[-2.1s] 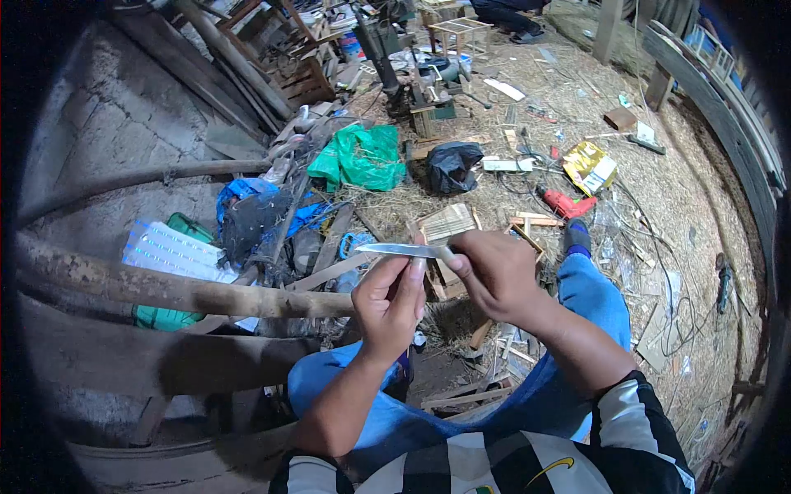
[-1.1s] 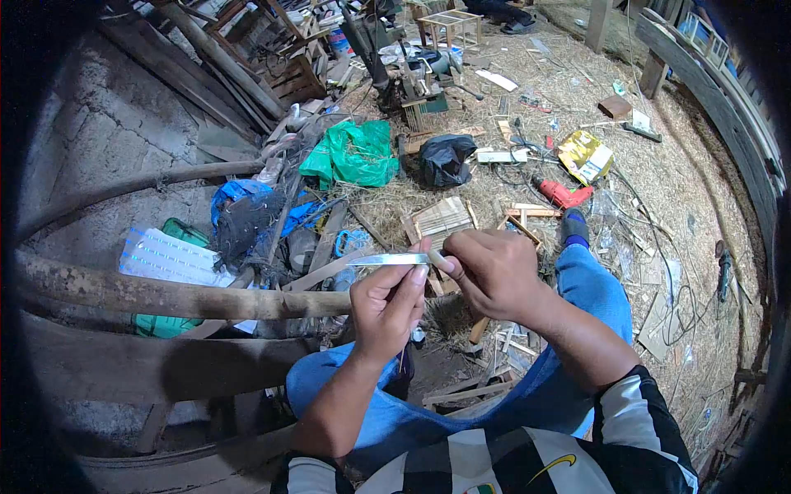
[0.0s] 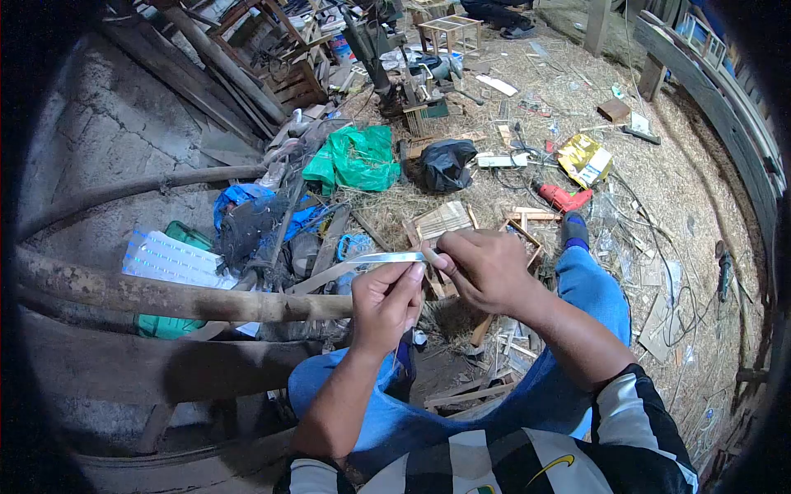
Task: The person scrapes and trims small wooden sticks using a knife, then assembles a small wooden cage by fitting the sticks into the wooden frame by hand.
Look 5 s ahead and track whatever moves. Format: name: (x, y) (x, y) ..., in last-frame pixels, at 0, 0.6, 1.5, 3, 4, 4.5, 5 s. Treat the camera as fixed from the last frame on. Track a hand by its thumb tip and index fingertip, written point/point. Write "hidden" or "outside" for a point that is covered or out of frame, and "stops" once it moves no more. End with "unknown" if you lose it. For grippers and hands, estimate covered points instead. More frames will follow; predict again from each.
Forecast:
knife with dark handle: (418, 257) (423, 259) (449, 210) (445, 225) (451, 207) (440, 216) (433, 243)
left hand: (419, 269)/(425, 247) (424, 274)/(429, 253) (427, 275)/(431, 252) (434, 276)/(434, 254) (422, 273)/(424, 253) stops
right hand: (439, 262)/(453, 255) (442, 262)/(454, 254) (460, 222)/(472, 225) (447, 236)/(458, 237) (463, 224)/(476, 220) (452, 229)/(466, 231) (449, 244)/(460, 241)

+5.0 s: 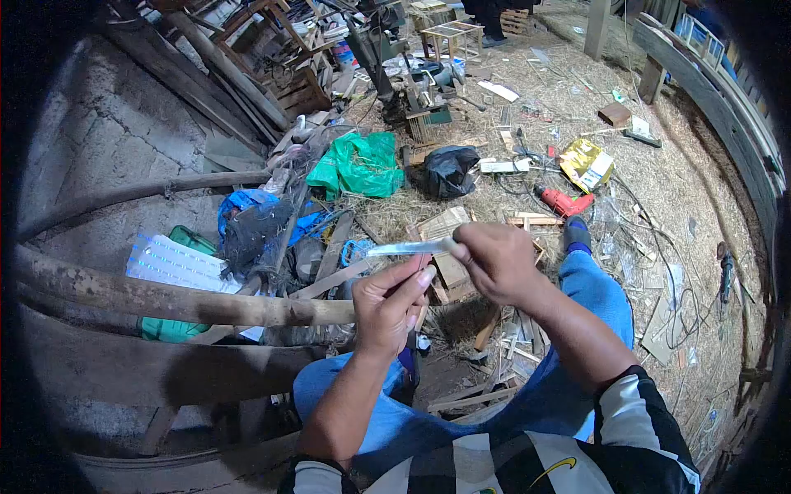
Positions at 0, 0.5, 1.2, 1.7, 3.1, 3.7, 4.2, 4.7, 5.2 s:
knife with dark handle: (438, 247) (425, 267) (425, 272) (448, 230) (443, 233) (430, 259) (454, 212) (450, 218) (463, 203)
thin wooden stick: (419, 277) (420, 289) (421, 287) (419, 274) (417, 277) (420, 283) (414, 279) (416, 277) (438, 292)
left hand: (427, 277)/(426, 256) (428, 277)/(431, 259) (428, 279)/(427, 259) (425, 277)/(419, 259) (425, 277)/(421, 262) (427, 278)/(425, 261) (423, 280)/(420, 258) (424, 275)/(421, 258) (448, 280)/(446, 262)
right hand: (453, 248)/(464, 245) (445, 271)/(455, 261) (439, 275)/(451, 267) (464, 237)/(476, 236) (461, 234)/(475, 235) (446, 261)/(458, 258) (464, 223)/(479, 227) (461, 223)/(474, 227) (450, 230)/(455, 249)

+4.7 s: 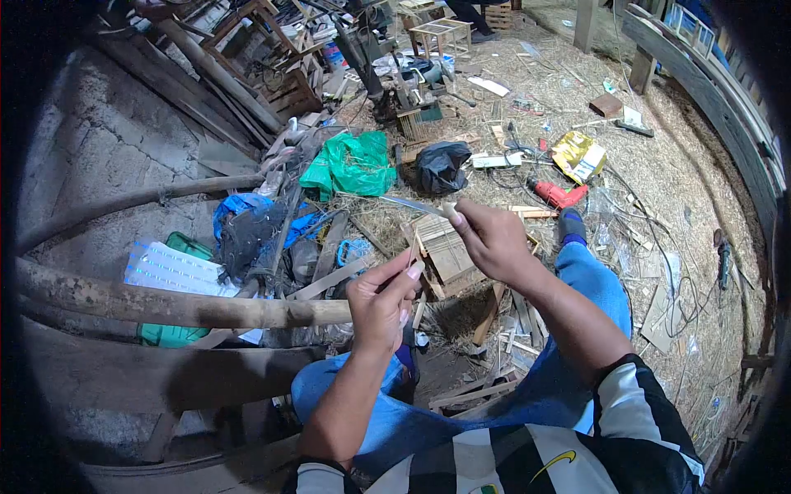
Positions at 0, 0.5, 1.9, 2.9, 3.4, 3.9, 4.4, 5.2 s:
knife with dark handle: (439, 211) (451, 197) (472, 254) (485, 253) (467, 239) (459, 252) stops
thin wooden stick: (408, 272) (431, 285) hidden hidden hidden hidden (359, 248) (440, 199)
small wooden cage frame with bars: (439, 228) (439, 228) (439, 228) (413, 227) (417, 226) (411, 230) (408, 286) (364, 236)
left hand: (416, 269)/(412, 252) (440, 274)/(438, 256) (436, 249)/(433, 255) (388, 259)/(393, 266) (393, 257)/(397, 267) (392, 239)/(388, 239) (372, 244)/(371, 240) (334, 231)/(341, 228)
right hand: (451, 216)/(465, 220) (440, 224)/(446, 242) (469, 259)/(478, 256) (483, 260)/(492, 257) (471, 247)/(478, 243) (464, 200)/(472, 195) (354, 243)/(360, 231) (435, 164)/(434, 182)

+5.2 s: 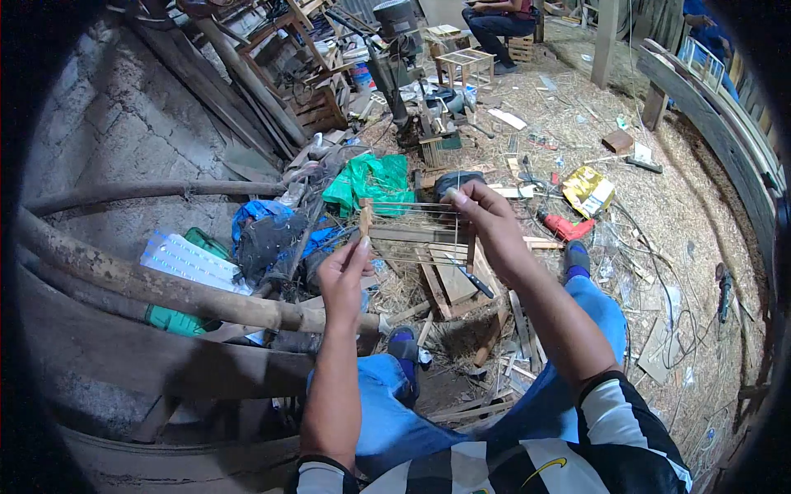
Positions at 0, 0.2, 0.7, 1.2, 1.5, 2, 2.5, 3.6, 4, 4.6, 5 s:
thin wooden stick: (457, 222) (454, 225) (439, 265) (463, 281) (456, 313) (456, 308) (454, 311) (449, 307) (444, 305) (440, 291) (438, 292)
small wooden cage frame with bars: (418, 235) (410, 238) (391, 255) (400, 299) (425, 307) (430, 310) (432, 310) (441, 305) (441, 305) (443, 297) (441, 298)
left hand: (362, 242)/(367, 240) (334, 232)/(353, 226) (315, 232)/(339, 212) (354, 233)/(371, 233) (388, 235)/(402, 238) (395, 240)/(406, 241) (397, 240)/(406, 241) (403, 243)/(409, 241) (407, 246)/(416, 243) (410, 246)/(409, 235) (404, 243)/(408, 234)
right hand: (456, 192)/(453, 208) (454, 207)/(448, 215) (448, 238)/(437, 246) (460, 220)/(461, 232) (428, 269)/(437, 281) (429, 264)/(440, 283) (426, 273)/(436, 284) (430, 267)/(436, 284) (430, 267)/(435, 283) (429, 261)/(432, 272) (426, 260)/(430, 271)

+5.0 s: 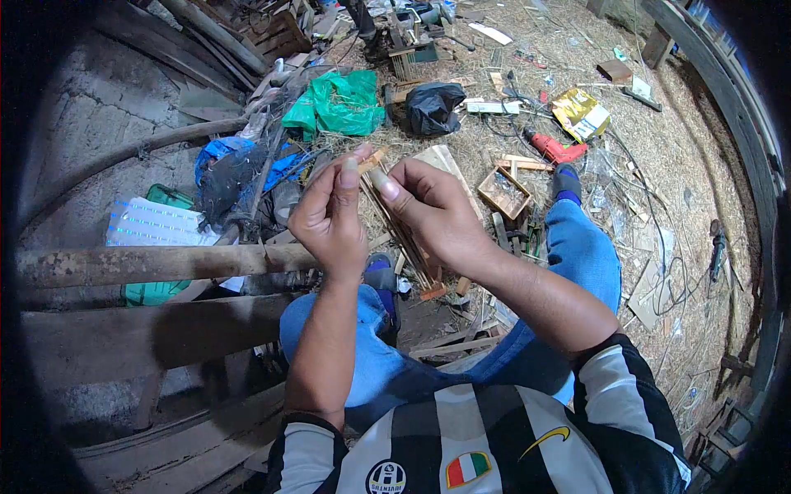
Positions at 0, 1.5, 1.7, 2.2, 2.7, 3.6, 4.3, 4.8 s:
small wooden cage frame with bars: (403, 235) (400, 177) (386, 185) (396, 204) (420, 226) (429, 223) stops
left hand: (349, 165)/(355, 152) (341, 229)/(329, 202) (301, 219)/(311, 193) (298, 218)/(317, 192) (315, 222)/(337, 194) (326, 218)/(347, 195) (323, 221)/(341, 199) (324, 224)/(341, 198)
right hand: (379, 186)/(387, 199) (446, 110)/(426, 131) (420, 156)/(439, 164) (394, 243)/(381, 222) (387, 242)/(383, 221) (397, 234)/(403, 219) (405, 223)/(407, 206) (400, 236)/(402, 219)

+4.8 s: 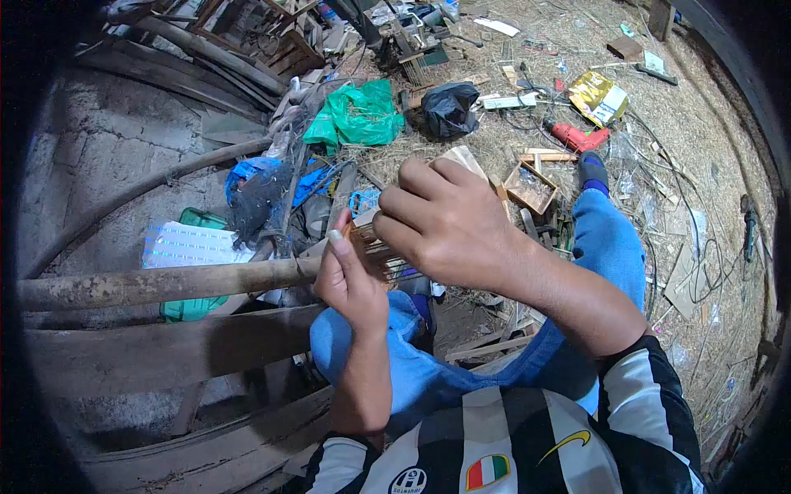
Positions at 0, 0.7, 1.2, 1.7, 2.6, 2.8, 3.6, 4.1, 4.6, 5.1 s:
small wooden cage frame with bars: (430, 232) (437, 233) (437, 234) (439, 233) (442, 236) (444, 232) (379, 228) (374, 228) (396, 203) (394, 208)
left hand: (333, 238)/(349, 212) (334, 238)/(352, 211) (334, 237)/(354, 208) (339, 236)/(355, 210) (345, 237)/(362, 213) (346, 236)/(365, 215) (291, 240)/(317, 210) (290, 241)/(315, 213) (297, 247)/(314, 210) (318, 224)/(332, 209)
right hand: (400, 244)/(400, 228) (398, 247)/(394, 226) (396, 243)/(400, 226) (399, 246)/(396, 227) (398, 252)/(398, 236) (400, 255)/(395, 237) (423, 207)/(449, 138) (410, 217)/(408, 167) (440, 131)/(432, 117) (466, 92)/(439, 109)

